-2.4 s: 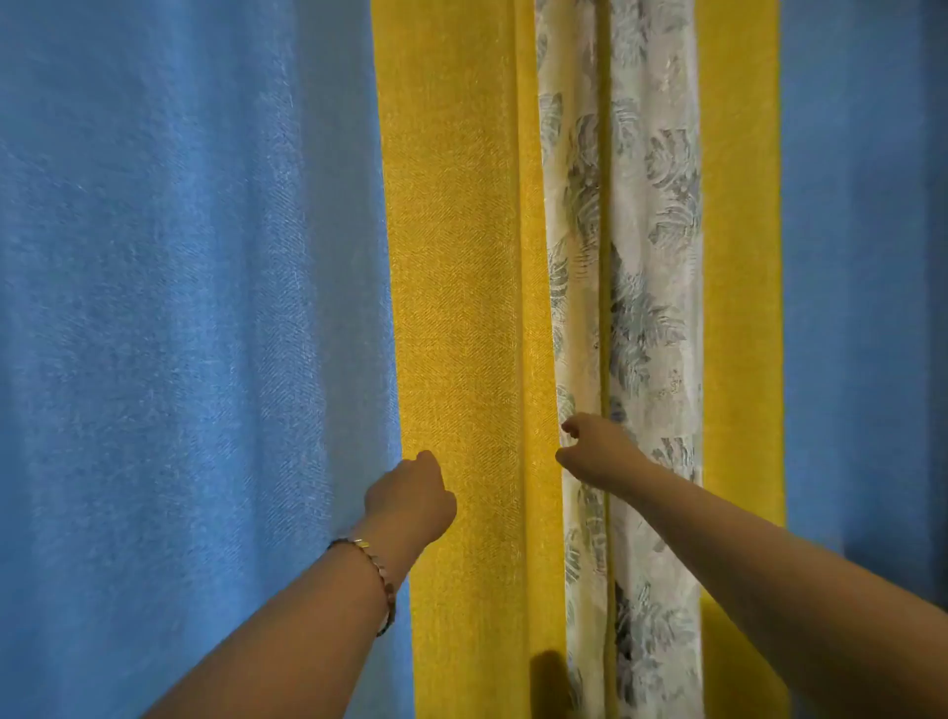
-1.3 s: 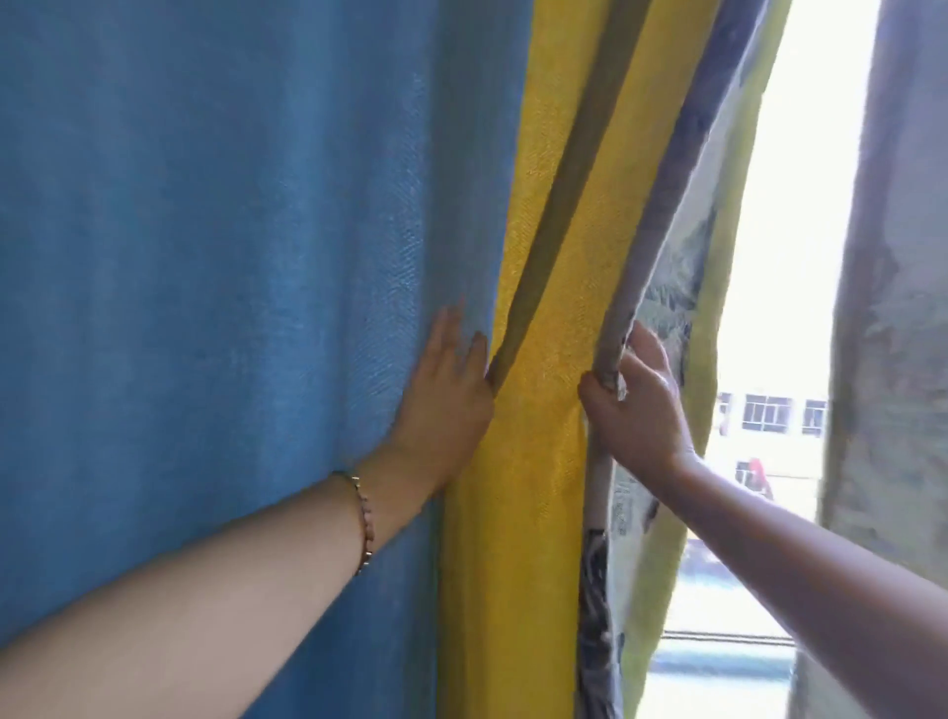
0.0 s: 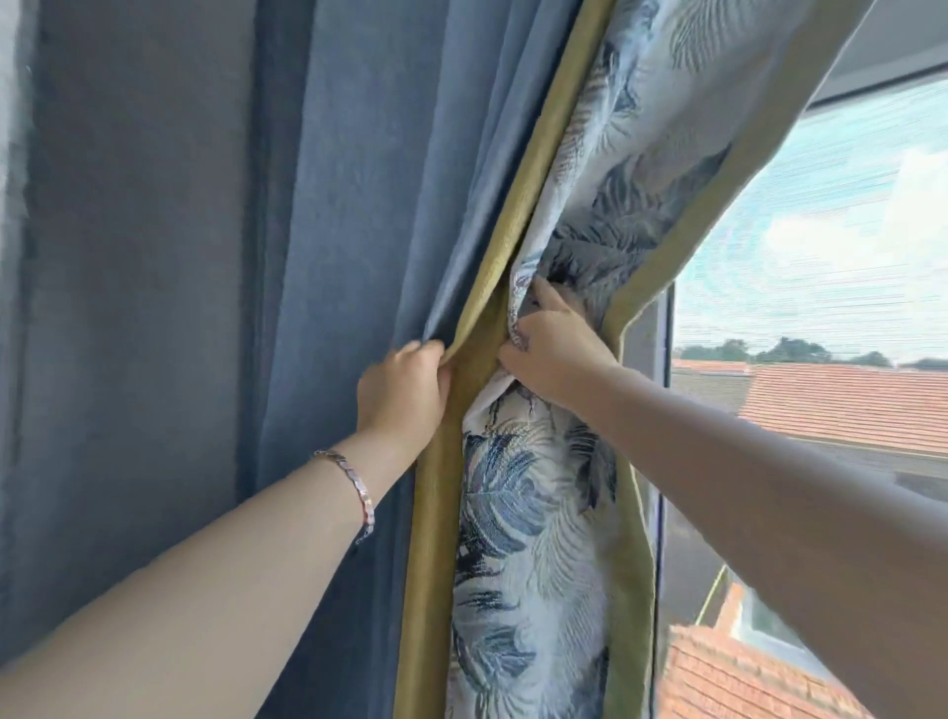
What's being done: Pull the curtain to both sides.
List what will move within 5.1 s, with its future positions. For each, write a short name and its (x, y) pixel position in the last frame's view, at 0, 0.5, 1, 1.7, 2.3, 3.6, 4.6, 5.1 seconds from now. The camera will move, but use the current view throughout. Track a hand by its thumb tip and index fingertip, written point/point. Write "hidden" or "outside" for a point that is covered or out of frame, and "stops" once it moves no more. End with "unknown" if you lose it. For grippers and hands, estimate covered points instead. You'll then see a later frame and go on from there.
blue, yellow and leaf-print curtain: (467, 363) (345, 327) (363, 348) (452, 449) (478, 395) (309, 300) (248, 319) (305, 348)
left hand: (439, 355)/(433, 373) (301, 351)/(302, 366) (303, 415)/(303, 434) (269, 565)/(280, 577) (492, 373)/(442, 386) (267, 279)/(271, 299) (210, 322)/(205, 320) (271, 349)/(248, 360)
right hand: (505, 346)/(531, 370) (361, 348)/(359, 325) (363, 425)/(392, 428) (559, 552)/(611, 606) (509, 447)/(510, 387) (257, 325)/(312, 267) (239, 378)/(244, 330) (284, 398)/(295, 356)

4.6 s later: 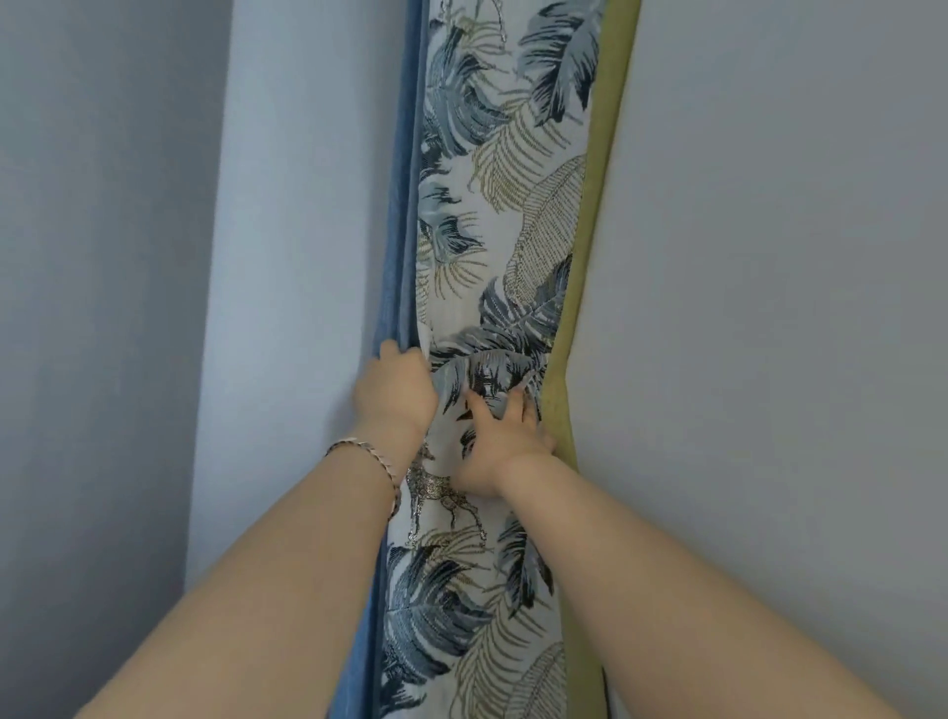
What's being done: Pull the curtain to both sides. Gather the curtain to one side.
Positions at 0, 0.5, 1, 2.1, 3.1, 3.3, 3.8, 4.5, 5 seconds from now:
blue, yellow and leaf-print curtain: (477, 363) (575, 429) hidden hidden hidden hidden hidden hidden hidden
left hand: (413, 374)/(409, 371) (483, 438)/(442, 462) unknown
right hand: (457, 472)/(467, 382) (518, 612)/(546, 452) unknown

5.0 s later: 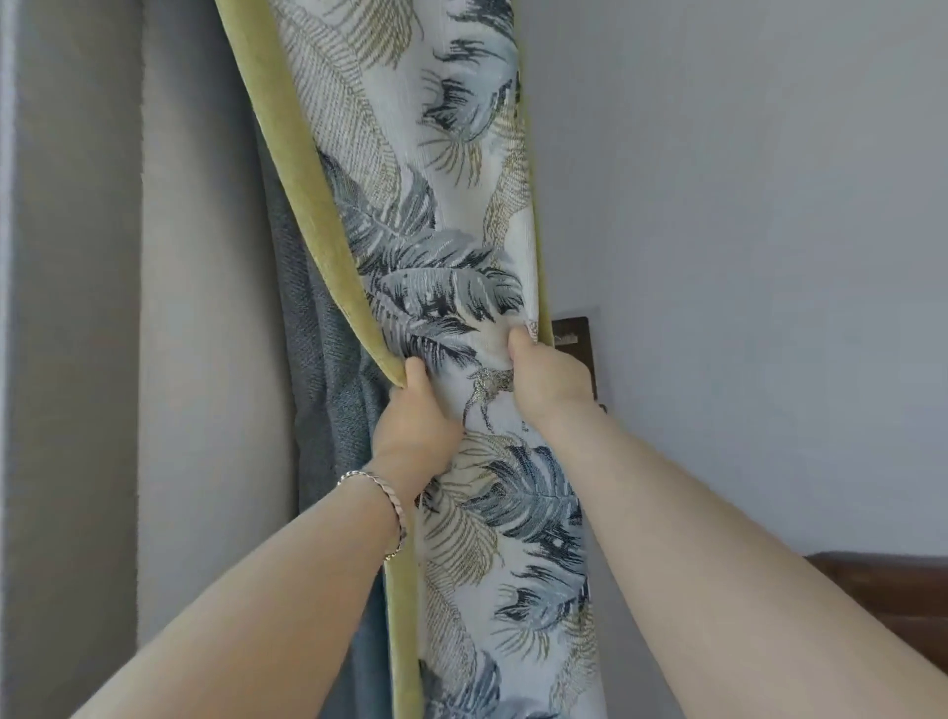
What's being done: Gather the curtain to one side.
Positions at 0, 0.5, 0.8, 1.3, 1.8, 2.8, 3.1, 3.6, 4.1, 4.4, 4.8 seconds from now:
blue, yellow and leaf-print curtain: (452, 356) (535, 370) (526, 388) hidden hidden (457, 302) (474, 306) (472, 328) (505, 336) (551, 344) (428, 612)
left hand: (446, 410)/(425, 379) (451, 428)/(436, 399) (414, 484)/(401, 438) (227, 496)/(224, 370) (221, 236)/(195, 124) (444, 291)/(423, 255) (465, 312)/(447, 281) (469, 327)/(455, 299) (462, 358)/(448, 331) (461, 402)/(448, 368) (408, 558)/(391, 556)
right hand: (531, 359)/(517, 331) (521, 395)/(502, 377) (497, 429)/(477, 416) (427, 362)/(489, 317) (371, 302)/(392, 322) (463, 296)/(467, 314) (478, 321)/(482, 333) (477, 339)/(482, 344) (482, 351)/(492, 378) (505, 353)/(519, 385) (538, 547)/(541, 553)

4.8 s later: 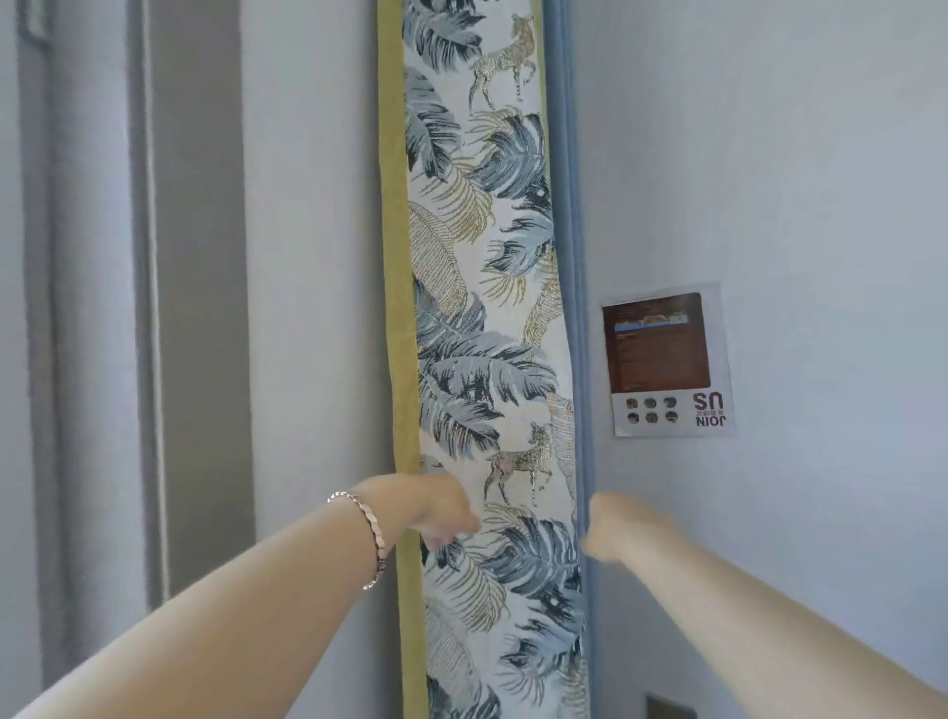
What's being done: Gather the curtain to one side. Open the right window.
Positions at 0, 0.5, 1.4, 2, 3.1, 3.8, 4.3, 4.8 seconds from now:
left hand: (458, 530)/(448, 526) outside unknown
right hand: (597, 540)/(599, 547) outside unknown

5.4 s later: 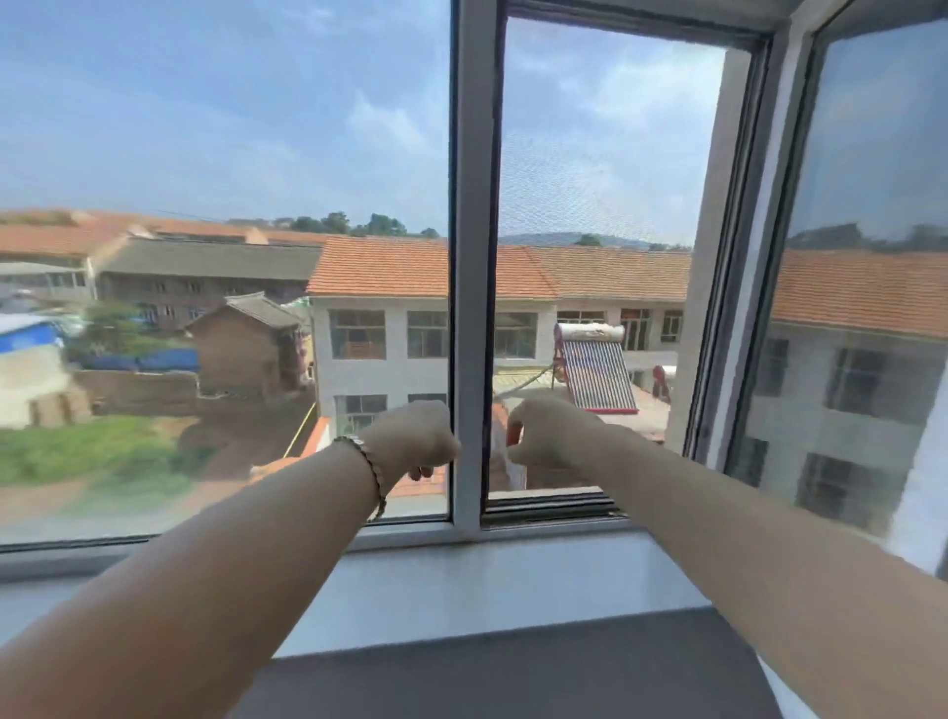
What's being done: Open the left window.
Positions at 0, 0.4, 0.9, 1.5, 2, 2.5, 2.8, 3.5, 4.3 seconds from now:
left hand: (449, 443)/(442, 458) outside outside outside outside outside outside unknown
right hand: (513, 448)/(512, 451) (76, 466)/(93, 467) outside outside outside outside outside outside unknown

